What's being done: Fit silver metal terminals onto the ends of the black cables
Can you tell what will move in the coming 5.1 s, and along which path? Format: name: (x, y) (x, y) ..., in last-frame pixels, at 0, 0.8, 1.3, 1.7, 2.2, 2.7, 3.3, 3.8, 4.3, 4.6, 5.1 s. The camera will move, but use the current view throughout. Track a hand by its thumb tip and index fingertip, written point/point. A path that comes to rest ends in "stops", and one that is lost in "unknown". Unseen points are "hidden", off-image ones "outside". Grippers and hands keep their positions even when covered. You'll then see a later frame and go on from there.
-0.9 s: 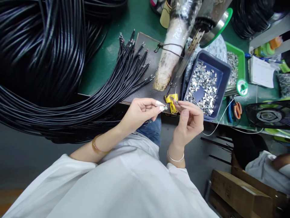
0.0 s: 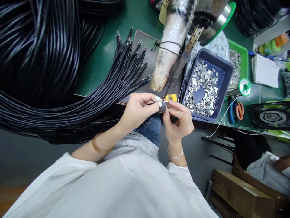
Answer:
black cable: (150, 104) (150, 103) (149, 104) (149, 105) (149, 104) (149, 108) (148, 105) (146, 103) (150, 108) (149, 112) (148, 113)
left hand: (163, 105)/(163, 105) (162, 103)/(161, 104) (162, 104)/(160, 106) (162, 105)/(161, 107) (161, 104)/(161, 105) (161, 107)/(158, 110) (161, 103)/(163, 104) (160, 103)/(164, 100) (159, 109)/(160, 108) (159, 115)/(163, 116) (160, 113)/(162, 113)
right hand: (165, 110)/(167, 111) (165, 108)/(166, 107) (164, 109)/(165, 109) (165, 109)/(165, 107) (164, 108)/(165, 108) (166, 110)/(167, 109) (164, 107)/(165, 107) (162, 106)/(164, 106) (170, 106)/(171, 107) (168, 110)/(170, 111) (175, 112)/(177, 111)

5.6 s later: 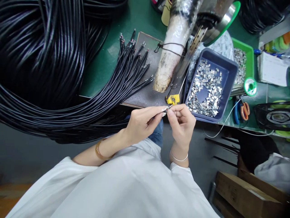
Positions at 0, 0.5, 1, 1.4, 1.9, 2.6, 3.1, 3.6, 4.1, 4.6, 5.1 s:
black cable: (155, 116) (152, 116) (151, 110) (152, 106) (150, 107) hidden hidden hidden hidden hidden hidden
black cable: hidden hidden hidden hidden hidden (146, 83) (159, 109) (148, 110) (154, 111) (157, 116) (153, 111)
silver metal terminal: hidden hidden hidden hidden hidden hidden (198, 92) (190, 108) (168, 109) (171, 113) (175, 103)
left hand: (162, 114)/(169, 111) (163, 115)/(166, 113) (166, 110)/(167, 109) (164, 104)/(166, 106) (164, 105)/(165, 106) (147, 98)/(150, 94) (155, 113)/(156, 114) (162, 112)/(160, 110) (172, 113)/(164, 119) (169, 117)/(169, 117) (165, 111)/(161, 113)
right hand: (168, 111)/(167, 114) (172, 110)/(170, 110) (186, 114)/(195, 107) (169, 109)/(171, 110) (167, 109)/(169, 111) (208, 98)/(209, 100) (204, 92)/(204, 94) (191, 109)/(194, 111) (170, 111)/(168, 109) (172, 114)/(172, 115) (180, 113)/(178, 109)

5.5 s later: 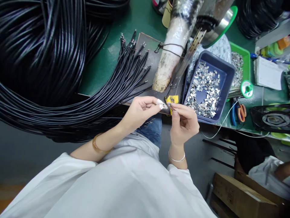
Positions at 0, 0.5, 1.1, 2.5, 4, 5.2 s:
black cable: (151, 107) (151, 104) (151, 102) (152, 102) (162, 109) (151, 105)
left hand: (166, 108)/(165, 110) (167, 104)/(165, 105) (166, 102)/(164, 103) (164, 105)/(161, 105) (159, 116)/(167, 107) (165, 104)/(164, 107)
right hand: (173, 112)/(173, 111) (168, 111)/(169, 112) (168, 108)/(169, 108) (168, 107)/(168, 107) unknown

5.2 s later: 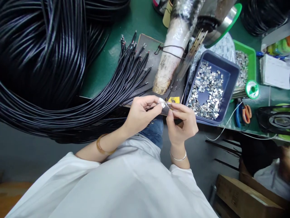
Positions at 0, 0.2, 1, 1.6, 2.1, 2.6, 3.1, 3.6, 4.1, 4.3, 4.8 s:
black cable: (151, 107) (152, 106) (155, 134) hidden hidden hidden hidden hidden hidden hidden hidden
black cable: hidden hidden hidden (152, 94) (152, 113) (152, 115) (153, 114) (152, 115) (151, 113) stops
silver metal terminal: hidden hidden hidden hidden (201, 112) (169, 112) (169, 111) (169, 111) (179, 109) (174, 111) (174, 110)
left hand: (165, 106)/(165, 109) (165, 103)/(165, 106) (160, 135)/(162, 137) (147, 94)/(151, 92) (157, 113)/(156, 114) (167, 116)/(164, 116) (167, 116)/(166, 117) (167, 116)/(166, 117) (167, 113)/(163, 118) (168, 114)/(164, 116) (166, 112)/(163, 113)

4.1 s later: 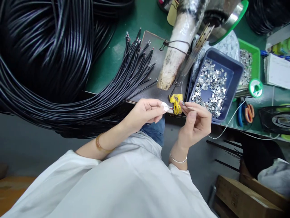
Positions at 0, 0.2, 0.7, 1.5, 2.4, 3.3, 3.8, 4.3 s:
black cable: (155, 108) (155, 107) (155, 106) (156, 109) (155, 110) (155, 102) (157, 101) (157, 100)
silver metal terminal: (183, 104) (178, 106) (178, 105) (172, 107) (170, 107) (170, 104) (172, 100) (172, 99)
left hand: (171, 109)/(166, 113) (171, 110)/(168, 112) (170, 107)/(166, 109) (165, 111)/(167, 113) (167, 110)/(166, 112) (169, 105)/(169, 107) (168, 101)/(168, 103) (168, 100)/(170, 101)
right hand: (189, 112)/(187, 109) (182, 112)/(182, 110) (178, 114)/(181, 112) (172, 112)/(173, 112) (172, 112)/(172, 111) (170, 111)/(171, 112) (172, 107)/(172, 106) (171, 106)/(172, 105)

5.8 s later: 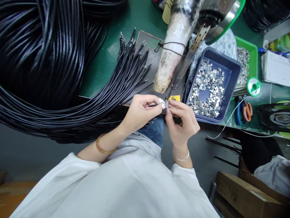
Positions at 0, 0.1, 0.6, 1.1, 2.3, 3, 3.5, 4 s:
black cable: (152, 105) (153, 104) (153, 103) (153, 104) (152, 103) (154, 111) (151, 113) (153, 107)
silver metal terminal: (167, 104) (167, 103) (168, 103) (169, 103) (168, 100) (169, 109) (168, 111) (168, 104)
left hand: (165, 107)/(165, 109) (165, 106)/(166, 108) (165, 104)/(169, 105) (163, 104)/(166, 106) (164, 102)/(165, 105) (162, 114)/(163, 113) (162, 111)/(163, 112) (165, 104)/(164, 108)
right hand: (168, 110)/(168, 111) (168, 109)/(168, 110) (168, 108)/(168, 108) (168, 108)/(169, 109) (168, 107)/(168, 105) (172, 108)/(175, 110) (175, 112)/(177, 112) (170, 109)/(171, 110)

